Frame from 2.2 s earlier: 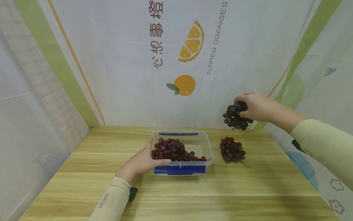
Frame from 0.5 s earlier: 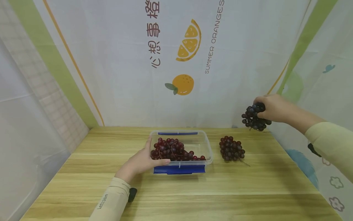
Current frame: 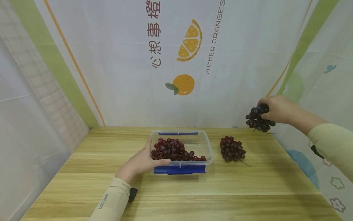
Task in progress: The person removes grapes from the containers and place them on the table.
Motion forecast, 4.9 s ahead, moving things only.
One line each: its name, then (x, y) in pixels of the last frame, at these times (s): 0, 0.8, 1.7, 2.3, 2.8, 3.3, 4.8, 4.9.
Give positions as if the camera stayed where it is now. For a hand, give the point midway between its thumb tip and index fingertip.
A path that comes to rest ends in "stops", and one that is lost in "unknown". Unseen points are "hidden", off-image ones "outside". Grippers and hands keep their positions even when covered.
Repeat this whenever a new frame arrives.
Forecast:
black grape bunch: (260, 118) (261, 123) (262, 131) (262, 135) (261, 137) (260, 142) (263, 145) (262, 146)
right hand: (259, 111) (260, 116) (261, 124) (260, 128) (260, 131) (258, 135) (261, 139) (260, 140)

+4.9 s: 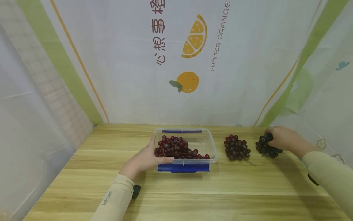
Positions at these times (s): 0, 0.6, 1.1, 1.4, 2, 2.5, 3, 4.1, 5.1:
black grape bunch: (268, 145) (269, 149) (268, 150) (268, 150) (266, 150) (267, 150) (269, 151) (273, 151) (273, 151)

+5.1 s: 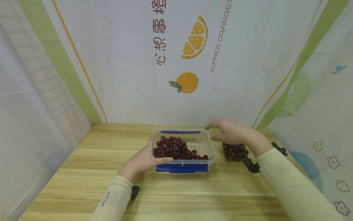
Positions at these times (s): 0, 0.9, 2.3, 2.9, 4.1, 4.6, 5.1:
right hand: (205, 134) (181, 144) (165, 158) (173, 149) (171, 153) (176, 144) (178, 140)

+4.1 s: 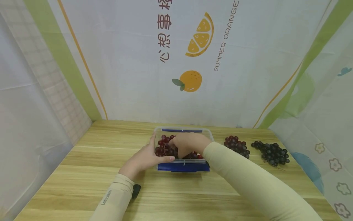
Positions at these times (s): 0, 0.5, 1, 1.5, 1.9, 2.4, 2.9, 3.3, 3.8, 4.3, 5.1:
large red grape bunch: (187, 153) (187, 150) (187, 147) (186, 145) (185, 143) (186, 141) (187, 141) (195, 139) (209, 140) (216, 140) (241, 137)
right hand: (173, 152) (178, 144) (180, 140) (181, 136) (180, 135) (182, 133) (183, 132) (191, 131) (206, 131) (216, 133) (238, 127)

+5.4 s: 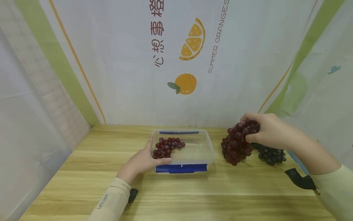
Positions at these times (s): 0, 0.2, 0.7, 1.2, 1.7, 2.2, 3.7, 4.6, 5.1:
large red grape bunch: (240, 142) (246, 149) (246, 157) (249, 166) (253, 176) (251, 187) hidden (234, 180) (233, 182)
right hand: (239, 132) (242, 138) (243, 148) (247, 159) (250, 167) (251, 179) unknown

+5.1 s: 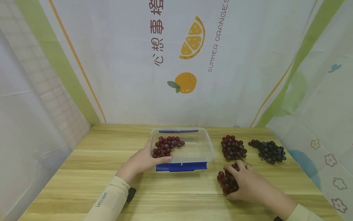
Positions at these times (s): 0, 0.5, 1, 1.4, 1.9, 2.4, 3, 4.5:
large red grape bunch: (233, 180) (233, 182) (239, 187) (240, 191) stops
right hand: (222, 183) (225, 183) (231, 186) (233, 190) (229, 189) (227, 187) (225, 175) (181, 147)

